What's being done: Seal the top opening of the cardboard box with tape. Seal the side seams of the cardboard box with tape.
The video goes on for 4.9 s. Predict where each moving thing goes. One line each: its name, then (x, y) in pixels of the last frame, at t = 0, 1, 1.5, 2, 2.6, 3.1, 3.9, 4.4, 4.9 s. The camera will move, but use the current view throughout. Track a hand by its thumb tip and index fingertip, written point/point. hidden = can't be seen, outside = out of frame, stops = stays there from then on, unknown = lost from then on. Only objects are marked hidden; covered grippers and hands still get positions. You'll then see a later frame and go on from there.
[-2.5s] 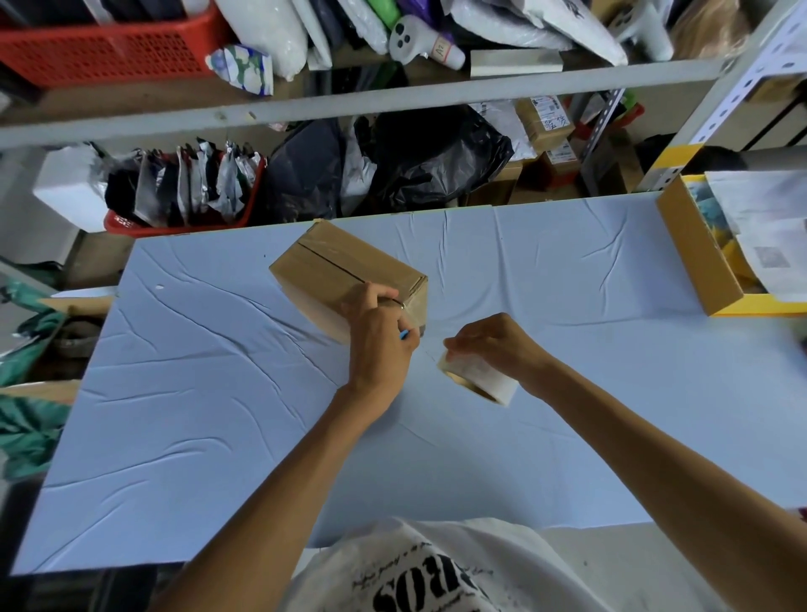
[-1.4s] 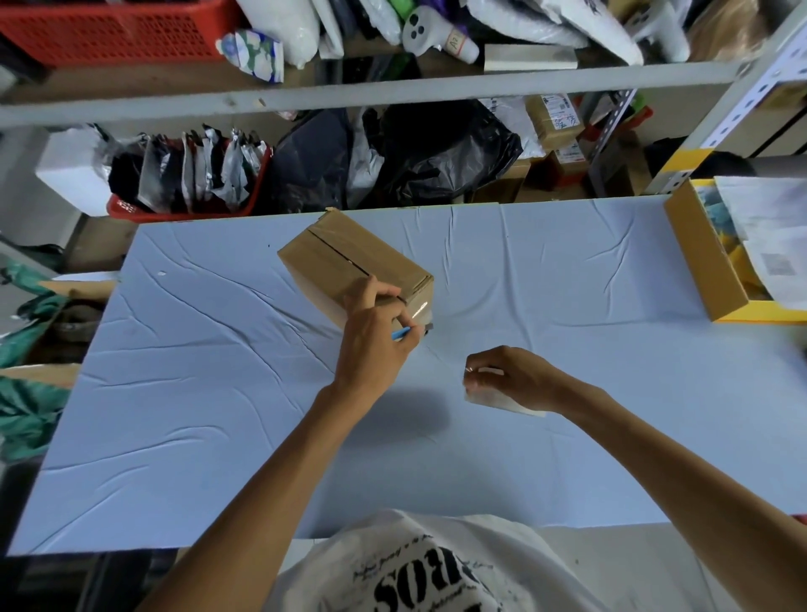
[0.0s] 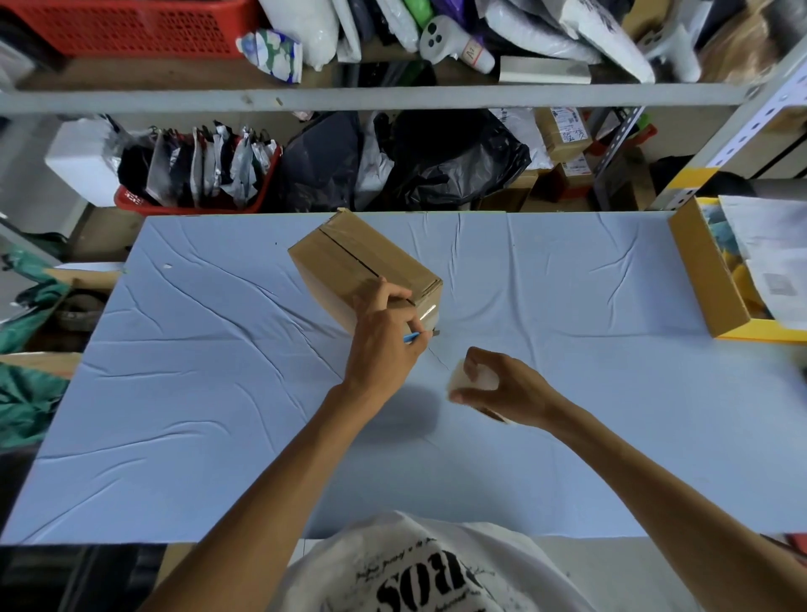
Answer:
brown cardboard box: (362, 271) (365, 271) (368, 286) (368, 286) (364, 285) (365, 284) (342, 301) (341, 295) (334, 294)
roll of clear tape: (479, 386) (478, 374) (482, 361) (478, 372) (478, 372) (478, 372) (478, 372) (485, 323) (478, 226)
small blue-handled knife: (416, 336) (403, 339) (365, 393) (350, 397) stops
left hand: (422, 333)/(416, 339) (421, 336)/(408, 340) (383, 396)/(374, 399) (327, 313)/(310, 292) (425, 305)/(428, 270) (423, 320)/(425, 273) (383, 334)/(383, 242) (403, 326)/(385, 229) (443, 240)/(448, 204)
right hand: (450, 388)/(479, 382) (477, 390)/(466, 348) (461, 392)/(456, 338) (452, 349)/(452, 311) (442, 323)/(448, 294) (419, 313)/(450, 278) (467, 322)/(461, 311) (480, 356)/(478, 335) (469, 271)/(472, 255)

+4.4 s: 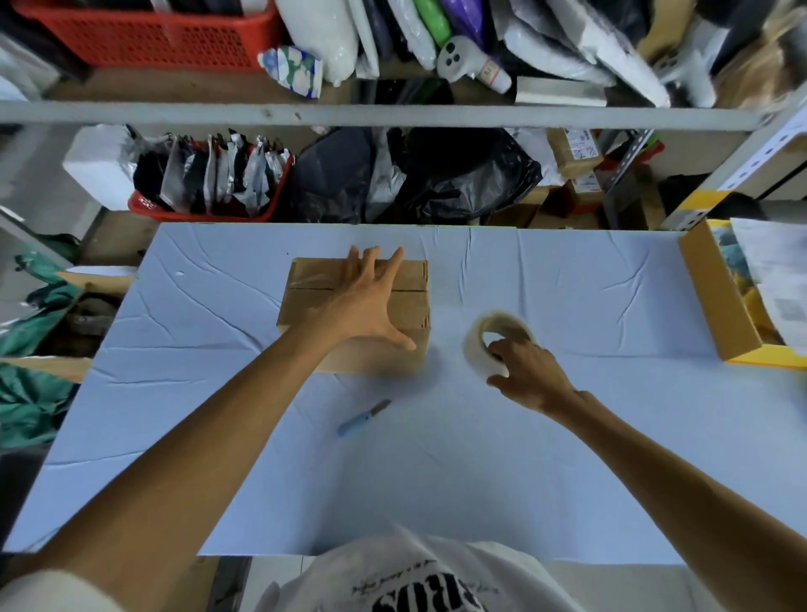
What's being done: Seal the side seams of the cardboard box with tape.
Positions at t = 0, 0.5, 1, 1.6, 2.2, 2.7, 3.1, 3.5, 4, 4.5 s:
roll of clear tape: (497, 344) (496, 253) (492, 260) (490, 263) (492, 253) (488, 249) (474, 262) (476, 271) (453, 278) (456, 255)
left hand: (415, 345)/(400, 248) (459, 263)/(465, 228) (454, 272)/(455, 251) (448, 280)/(436, 273) (447, 280)/(439, 266) (460, 257)/(452, 238) (444, 245)/(437, 251) (449, 250)/(442, 249) (417, 273)/(421, 262) (445, 246)/(425, 234)
right hand: (491, 376)/(489, 354) (484, 294)/(487, 278) (475, 295)/(478, 277) (475, 301)/(474, 280) (474, 297)/(475, 272) (467, 287)/(480, 274) (452, 289)/(471, 281) (460, 295)/(477, 290) (436, 290)/(445, 278) (444, 284)/(444, 255)

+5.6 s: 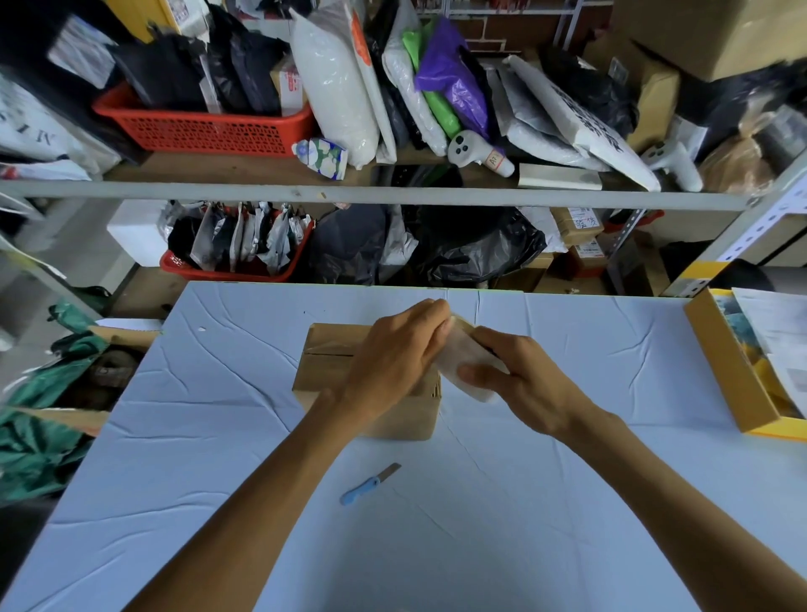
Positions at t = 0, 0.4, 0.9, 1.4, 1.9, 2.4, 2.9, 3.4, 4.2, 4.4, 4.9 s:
roll of clear tape: (468, 358) (468, 352) (468, 356) (464, 357) (456, 361) (488, 364) (486, 366) (489, 367) (492, 375) (510, 418) (485, 405)
left hand: (449, 314)/(439, 327) (443, 310)/(437, 317) (452, 317)/(441, 340) (450, 315)/(464, 304) (445, 321)/(455, 320) (442, 317)/(444, 324) (457, 344)/(448, 341) (444, 335)/(438, 321) (426, 309)/(419, 289) (429, 309)/(419, 285) (423, 305)/(421, 287)
right hand: (459, 362)/(463, 365) (457, 351)/(462, 363) (458, 353)/(463, 364) (455, 355)/(460, 364) (452, 361)/(451, 363) (479, 360)/(488, 371) (481, 365)/(493, 379) (470, 360)/(485, 371) (475, 358)/(485, 373) (471, 374)/(508, 395) (476, 372)/(483, 353)

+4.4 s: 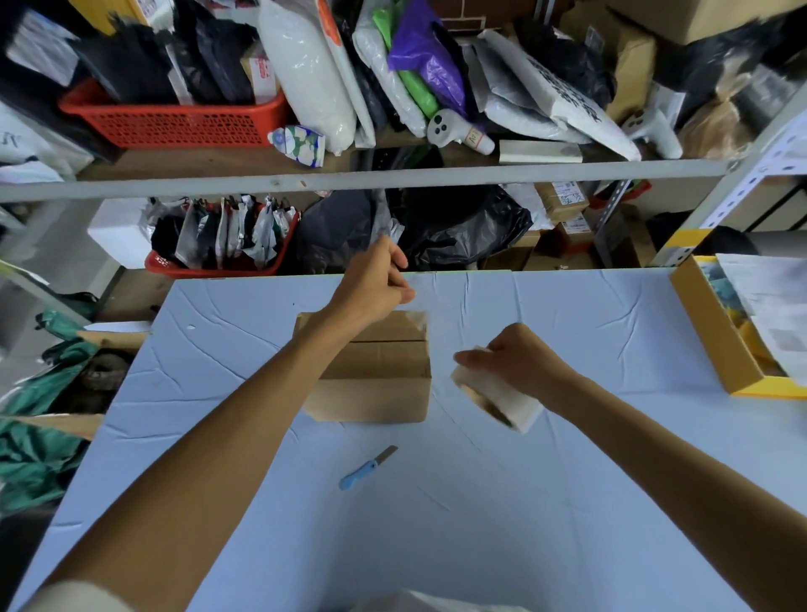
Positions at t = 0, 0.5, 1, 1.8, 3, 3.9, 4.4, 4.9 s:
brown cardboard box: (363, 367) (363, 367) (363, 367) (363, 367) (363, 367) (363, 367) (363, 367) (340, 378)
roll of clear tape: (498, 391) (472, 380) (465, 381) (463, 350) (438, 412) (437, 410) (433, 404) (445, 383)
left hand: (413, 290)/(402, 266) (408, 286)/(405, 269) (392, 309)/(392, 293) (383, 278)/(379, 259) (412, 286)/(421, 263) (417, 297)/(424, 279) (415, 297)/(430, 268) (383, 293)/(373, 290)
right hand: (458, 351)/(494, 369) (462, 348)/(468, 330) (445, 356)/(448, 344) (447, 322)/(450, 311) (421, 357)/(423, 369) (422, 360)/(420, 364) (418, 357)/(416, 360) (414, 350)/(416, 350)

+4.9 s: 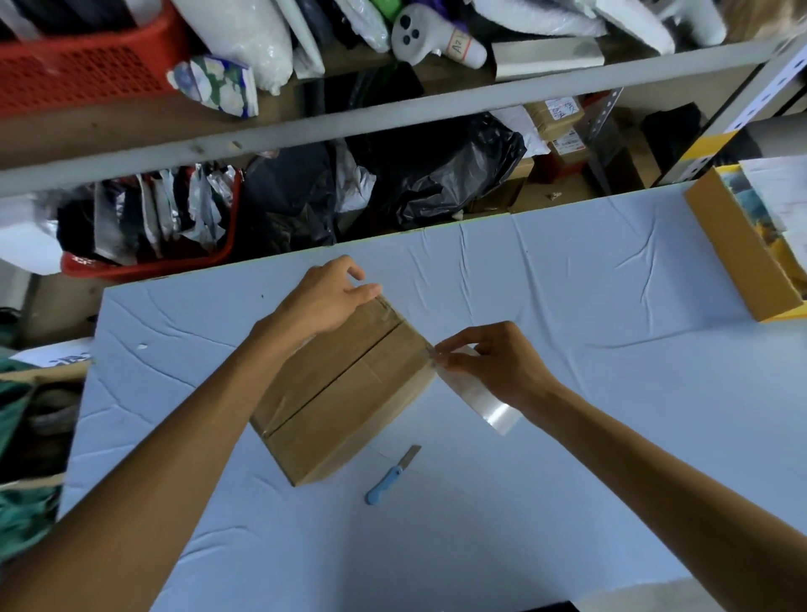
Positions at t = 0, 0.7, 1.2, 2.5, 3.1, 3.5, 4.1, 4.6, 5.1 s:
brown cardboard box: (342, 385) (348, 381) (348, 382) (350, 395) (336, 381) (331, 369) stops
roll of clear tape: (479, 391) (479, 390) (479, 387) (484, 390) (500, 398) (493, 380) (503, 382) (508, 395) (516, 403)
left hand: (378, 283)/(363, 278) (379, 279)/(371, 282) (390, 283)/(380, 289) (422, 384)/(407, 318) (414, 358)/(404, 311) (401, 347)/(411, 311) (408, 340)/(416, 313) (407, 339)/(422, 312) (408, 339)/(423, 310)
right hand: (434, 356)/(435, 354) (434, 350)/(433, 349) (437, 348)/(435, 348) (434, 351)/(440, 346) (447, 362)/(464, 357) (469, 357)/(459, 334) (475, 349)/(465, 333) (467, 372)/(466, 349) (486, 384)/(472, 365)

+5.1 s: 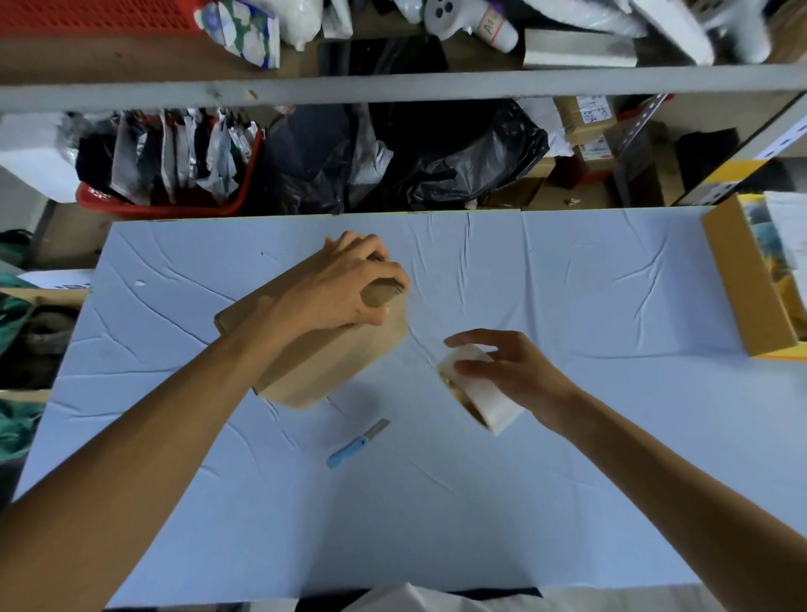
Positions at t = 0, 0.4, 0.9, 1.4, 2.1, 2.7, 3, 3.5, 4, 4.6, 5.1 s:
roll of clear tape: (482, 390) (490, 424) (495, 416) (494, 412) (496, 409) (504, 420) (509, 423) (504, 422) (521, 418) (526, 420) (512, 407)
small blue-handled knife: (358, 443) (358, 443) (358, 443) (366, 441) (390, 334) (410, 339) (418, 343) (421, 350) (419, 359) stops
left hand: (388, 311)/(408, 285) (386, 318)/(411, 294) (405, 374)/(413, 337) (370, 442)/(364, 437) (401, 327)/(391, 335) (418, 330)/(401, 340) (425, 338)/(406, 348) (428, 346)/(412, 357) (428, 353)/(414, 362) stops
right hand: (456, 366)/(447, 347) (448, 385)/(457, 391) (454, 378)/(461, 379) (457, 374)/(460, 369) (457, 373)/(462, 372) (460, 378)/(468, 386) (462, 382)/(473, 388) (458, 380)/(468, 388) (474, 383)/(478, 392) (490, 388)/(487, 395) (480, 398)/(499, 398)

